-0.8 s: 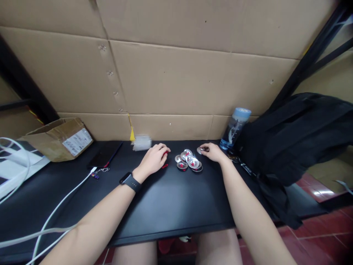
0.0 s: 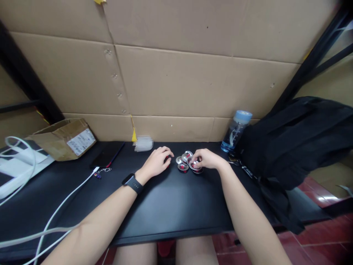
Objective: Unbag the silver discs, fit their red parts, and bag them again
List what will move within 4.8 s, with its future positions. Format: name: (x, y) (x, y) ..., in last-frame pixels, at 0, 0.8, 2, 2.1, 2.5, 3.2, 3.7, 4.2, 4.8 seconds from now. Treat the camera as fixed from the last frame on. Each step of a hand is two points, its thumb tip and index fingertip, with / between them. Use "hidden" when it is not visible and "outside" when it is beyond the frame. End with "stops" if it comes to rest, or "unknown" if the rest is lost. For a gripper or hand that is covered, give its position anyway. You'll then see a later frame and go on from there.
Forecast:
silver disc: (194, 163) (179, 156) (200, 153) (200, 152) (200, 153) (200, 153) (200, 153) (200, 153) hidden
silver disc: (186, 158) (186, 158) (186, 158) (186, 158) (186, 158) (182, 153) (177, 156) (178, 156) (201, 152)
small red part: (165, 167) (165, 167) (165, 167) (165, 167) (165, 167) (163, 156) hidden hidden hidden
small red part: (194, 163) (176, 156) (162, 154) (162, 153) hidden hidden hidden hidden hidden
small red part: hidden hidden (187, 157) (187, 157) (187, 157) (185, 154) (176, 156) (177, 157) (164, 153)
left hand: (169, 158)/(173, 158) (178, 158)/(178, 156) (161, 153)/(162, 153) (162, 154)/(162, 153) (167, 166)/(167, 168) (170, 157)/(171, 156) (174, 158)/(175, 158) (175, 158)/(177, 159) (162, 154)/(164, 153)
right hand: (195, 167)/(191, 164) (179, 154)/(177, 154) (199, 155)/(199, 151) (199, 155)/(199, 151) (196, 154)/(195, 150) (186, 152)/(185, 153) (175, 156)/(178, 157) (174, 162)/(177, 155) (201, 150)/(201, 148)

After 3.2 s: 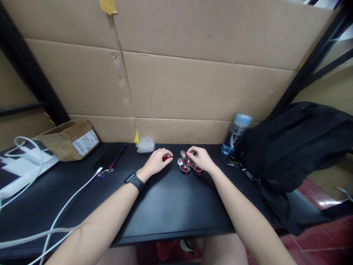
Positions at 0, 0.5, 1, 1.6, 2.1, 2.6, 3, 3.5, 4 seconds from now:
silver disc: (184, 155) (180, 158) (182, 157) (203, 154) stops
silver disc: hidden hidden hidden (194, 163) (194, 163) (196, 163) (185, 157) (183, 157) (181, 156)
small red part: (186, 155) (178, 157) (180, 158) (166, 155) (166, 155) hidden hidden hidden hidden
small red part: hidden hidden hidden (193, 163) (193, 163) (195, 163) (183, 156) (179, 157) (176, 155)
left hand: (172, 159)/(173, 157) (177, 159)/(178, 160) (177, 159)/(179, 160) (165, 156)/(166, 154) (165, 157)/(165, 156) (168, 156)/(170, 157) (178, 160)/(179, 159) (178, 161)/(178, 159) (176, 157)/(177, 158)
right hand: (188, 154)/(187, 155) (178, 158)/(180, 159) (177, 163)/(180, 157) (203, 152)/(203, 150) (198, 158)/(198, 154) (197, 161)/(197, 160) (185, 154)/(185, 154) (178, 159)/(181, 157) (178, 161)/(177, 151)

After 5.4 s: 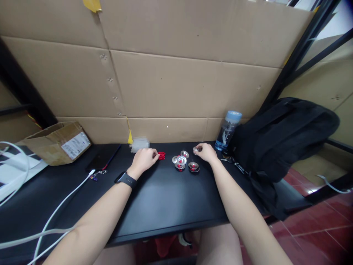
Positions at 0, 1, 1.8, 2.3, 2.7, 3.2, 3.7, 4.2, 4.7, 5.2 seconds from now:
silver disc: (181, 160) (183, 157) (184, 150) (196, 150) (196, 150) (197, 151) (197, 151) (197, 151) (197, 151) hidden
silver disc: (184, 154) (184, 154) (184, 154) (184, 154) (184, 154) (185, 149) (177, 154) (178, 155) (176, 156) (195, 149)
small red part: (181, 160) (183, 157) (166, 153) (161, 154) hidden hidden hidden hidden hidden hidden
small red part: hidden hidden hidden (184, 155) (184, 155) (180, 149) (174, 155) (174, 156) (168, 155) (161, 154)
left hand: (158, 154)/(157, 157) (171, 160)/(170, 162) (163, 152)/(163, 154) (159, 154)/(159, 155) (156, 151)/(157, 152) (162, 155)/(165, 155) (172, 157)/(172, 155) (172, 157)/(173, 156) (168, 155)/(168, 156) (160, 153)/(160, 154)
right hand: (195, 152)/(195, 149) (184, 156)/(186, 159) (180, 155)/(184, 150) (194, 154)/(196, 151) (189, 156)/(187, 150) (181, 155)/(181, 146) (173, 162)/(175, 151) (173, 165)/(173, 150) (175, 162)/(172, 151) (194, 152)/(191, 145)

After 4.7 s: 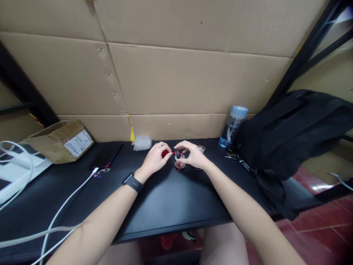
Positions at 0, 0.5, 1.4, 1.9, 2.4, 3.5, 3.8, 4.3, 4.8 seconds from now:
silver disc: (179, 154) (198, 146) (200, 147) (201, 148) (201, 148) hidden hidden hidden hidden
silver disc: (180, 165) (180, 165) (180, 165) (180, 159) (179, 157) (200, 148) stops
silver disc: (198, 165) (198, 165) (198, 165) (198, 165) (198, 165) (198, 165) (197, 162) (192, 148) (180, 150)
small red part: (172, 153) (164, 151) hidden hidden hidden hidden hidden hidden hidden
small red part: (179, 166) (179, 166) (180, 167) (178, 162) (174, 156) (164, 154) hidden hidden hidden
small red part: (197, 165) (197, 165) (197, 165) (197, 165) (197, 165) (197, 165) (197, 163) (189, 147) (176, 149)
left hand: (171, 152)/(171, 154) (163, 150)/(163, 151) (162, 149)/(163, 149) (176, 160)/(179, 161) (170, 155)/(171, 156) (162, 153)/(163, 154) (162, 154)/(164, 154) (166, 154)/(167, 154) (174, 152)/(175, 152)
right hand: (178, 160)/(175, 149) (197, 149)/(195, 143) (186, 166)/(184, 158) (179, 161)/(176, 162) (180, 155)/(179, 156) (203, 143)/(202, 144) (195, 164)/(194, 156) (189, 152)/(185, 144) (175, 156)/(178, 148)

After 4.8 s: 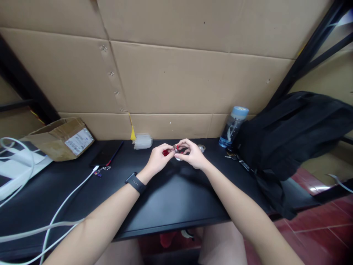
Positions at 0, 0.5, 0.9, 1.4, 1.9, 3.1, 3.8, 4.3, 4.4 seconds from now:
silver disc: (181, 149) (189, 138) (201, 147) (200, 148) (199, 147) hidden hidden hidden hidden
silver disc: (198, 165) (198, 165) (198, 165) (198, 165) (197, 163) (181, 150) (200, 145) stops
small red part: (176, 148) (171, 148) (164, 150) hidden hidden hidden hidden hidden hidden
small red part: (198, 165) (198, 165) (198, 165) (198, 165) (195, 163) (174, 150) (164, 151) hidden hidden
left hand: (175, 151)/(175, 151) (169, 150)/(169, 151) (164, 151)/(164, 153) (166, 153)/(166, 152) (166, 156)/(170, 149) (170, 152)/(171, 152) (163, 152)/(163, 153) (163, 152)/(163, 151) (162, 151)/(163, 150)
right hand: (176, 155)/(179, 147) (186, 143)/(189, 136) (200, 148)/(201, 145) (199, 150)/(199, 146) (197, 162)/(196, 161) (180, 160)/(179, 145) (199, 150)/(198, 144) (197, 150)/(197, 146) (191, 152)/(191, 148)

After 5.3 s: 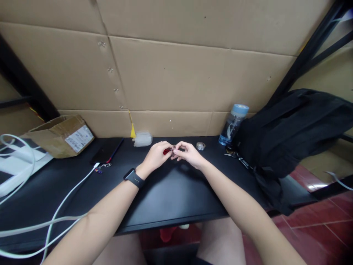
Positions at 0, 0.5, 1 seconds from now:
silver disc: (176, 150) (173, 151) (194, 140)
small red part: (173, 149) (168, 150) (161, 147)
left hand: (173, 151)/(174, 152) (170, 152)/(169, 152) (159, 146)/(159, 148)
right hand: (174, 153)/(177, 151) (172, 161)/(172, 147) (191, 146)/(195, 139)

